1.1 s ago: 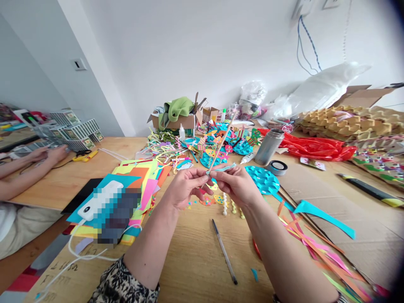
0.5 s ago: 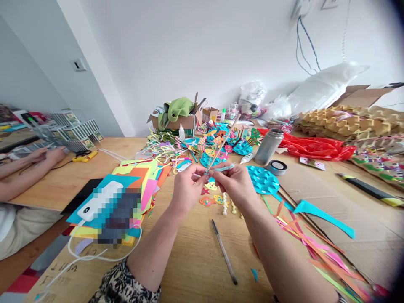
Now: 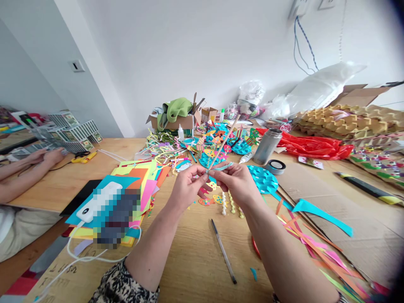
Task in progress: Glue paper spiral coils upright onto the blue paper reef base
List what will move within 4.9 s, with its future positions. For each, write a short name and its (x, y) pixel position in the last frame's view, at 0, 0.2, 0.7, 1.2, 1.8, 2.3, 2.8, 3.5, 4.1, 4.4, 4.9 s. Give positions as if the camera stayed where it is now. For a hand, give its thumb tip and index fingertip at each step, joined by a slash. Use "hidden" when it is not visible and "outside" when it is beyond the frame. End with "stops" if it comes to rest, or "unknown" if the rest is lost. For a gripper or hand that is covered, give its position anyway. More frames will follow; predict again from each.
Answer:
thin wooden stick: (221, 147) (220, 148) (218, 145) (220, 149) (215, 146) (213, 148) (217, 149) (214, 149) (216, 154) (214, 155) (218, 159)
light blue paper spiral strip: (217, 169) (216, 170) (213, 171) (212, 171) (213, 172) (212, 174) (210, 175) (209, 181) (208, 171) (207, 173) (210, 187)
left hand: (212, 175)/(209, 176) (213, 177)/(212, 178) (216, 180)/(214, 177) (209, 177)/(210, 177) (214, 176)/(211, 178) (216, 179)/(214, 177) (210, 175)/(209, 174) (212, 180)/(212, 182) (207, 175)/(207, 173) (212, 175)/(209, 174) (215, 185)/(220, 184)
right hand: (208, 172)/(211, 176) (210, 173)/(210, 176) (209, 174)/(212, 176) (207, 174)/(212, 178) (210, 174)/(212, 176) (210, 173)/(212, 173) (208, 172)/(209, 174) (210, 174)/(213, 176) (207, 170)/(211, 173) (207, 171)/(211, 173) (215, 177)/(215, 179)

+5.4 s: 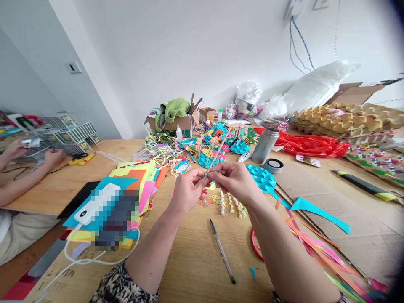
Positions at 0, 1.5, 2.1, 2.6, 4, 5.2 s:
light blue paper spiral strip: (206, 177) (203, 175) (204, 179) (200, 184) (204, 189) (205, 189)
left hand: (214, 178)/(210, 179) (211, 174)/(204, 171) (210, 177)/(208, 175) (207, 176)/(204, 175) (214, 181)/(212, 181) (212, 180)/(208, 183)
right hand: (206, 175)/(209, 178) (208, 174)/(207, 178) (208, 173)/(213, 181) (210, 168)/(208, 168) (210, 177)/(213, 179) (209, 177)/(213, 181)

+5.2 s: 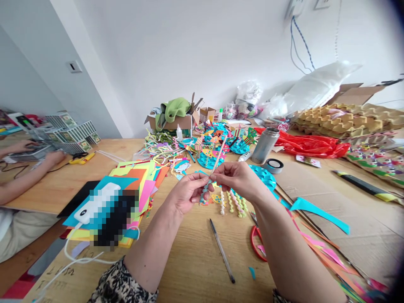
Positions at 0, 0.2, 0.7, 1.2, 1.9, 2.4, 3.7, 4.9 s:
thin wooden stick: (216, 164) (217, 166) (224, 165) (223, 166) (216, 163) (216, 161) (218, 160) (177, 263)
light blue paper spiral strip: (205, 189) (205, 188) (209, 179) (208, 181) (204, 184) (204, 185) (210, 179) (181, 177)
left hand: (212, 180)/(208, 182) (213, 181)/(210, 182) (217, 181)/(212, 183) (217, 180)/(213, 183) (213, 178)/(210, 181) (215, 176)/(209, 181) (214, 176)/(219, 190) (177, 157)/(180, 162)
right hand: (209, 176)/(213, 180) (210, 177)/(214, 182) (212, 178)/(216, 183) (213, 180)/(217, 182) (207, 174)/(212, 181) (207, 168)/(214, 179) (208, 164)/(219, 179) (190, 181)/(192, 188)

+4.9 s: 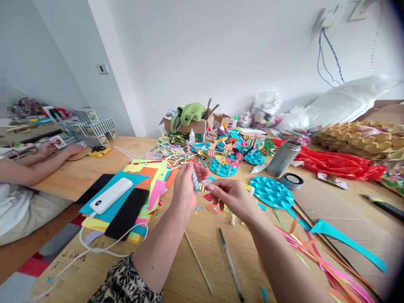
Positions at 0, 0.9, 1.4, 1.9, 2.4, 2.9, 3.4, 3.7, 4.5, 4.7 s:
light blue paper spiral strip: (196, 181) (213, 174) (213, 168) (215, 169) (215, 167) (217, 166) (217, 167) (217, 167) (231, 171) (234, 170)
left hand: (195, 161)/(197, 166) (215, 171)/(214, 174) (219, 173)/(217, 176) (220, 176)/(218, 178) (222, 177)/(219, 177) (222, 175)/(220, 176) (222, 177)/(219, 177) (223, 177)/(221, 178) (227, 181)/(226, 183) (228, 183)/(226, 180)
right hand: (206, 186)/(206, 194) (224, 175)/(220, 175) (220, 180)/(221, 178) (222, 179)/(222, 181) (222, 179)/(222, 183) (222, 178)/(222, 182) (222, 179)/(223, 183) (223, 180)/(223, 184) (229, 177)/(229, 183) (234, 173)/(232, 181)

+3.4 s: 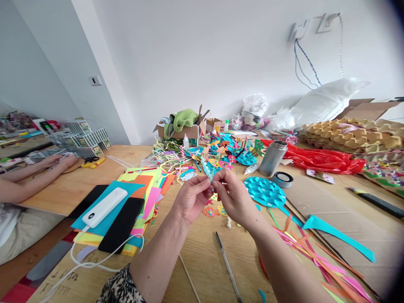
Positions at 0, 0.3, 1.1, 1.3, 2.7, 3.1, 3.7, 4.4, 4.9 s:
light blue paper spiral strip: (207, 171) (207, 170) (220, 174) (223, 173) (224, 172) (224, 172) (222, 175) (223, 179) (227, 183)
left hand: (212, 180)/(209, 180) (213, 180)/(211, 181) (217, 183)/(217, 185) (218, 186)/(217, 183) (215, 183)/(215, 179) (216, 188)/(218, 180) (214, 182)/(213, 177) (219, 187)/(220, 183) (223, 191)/(223, 187)
right hand: (213, 183)/(214, 186) (214, 183)/(214, 187) (218, 180)/(219, 186) (222, 176)/(222, 184) (214, 178)/(216, 185) (215, 177)/(217, 183) (213, 178)/(218, 187) (225, 173)/(226, 182) (230, 171)/(228, 176)

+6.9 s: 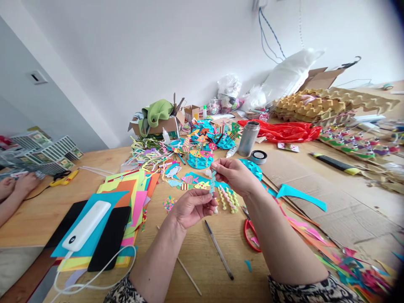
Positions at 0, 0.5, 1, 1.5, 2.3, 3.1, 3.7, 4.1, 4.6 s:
light blue paper spiral strip: (213, 183) (209, 178) (210, 181) (213, 183) (209, 183) (198, 193) (197, 192) (197, 193) (187, 185)
left hand: (214, 196)/(216, 195) (210, 194)/(212, 192) (213, 194)/(216, 195) (214, 196)/(219, 200) (209, 190)/(210, 183) (194, 179)/(193, 179) (190, 178)/(188, 177) (188, 178)/(189, 182) (181, 173)/(180, 175)
right hand: (210, 164)/(214, 172) (217, 157)/(211, 168) (207, 170)/(209, 177) (209, 168)/(209, 175) (204, 173)/(206, 180) (190, 185)/(197, 194) (188, 186)/(194, 192) (186, 184)/(191, 193) (189, 187)/(192, 192)

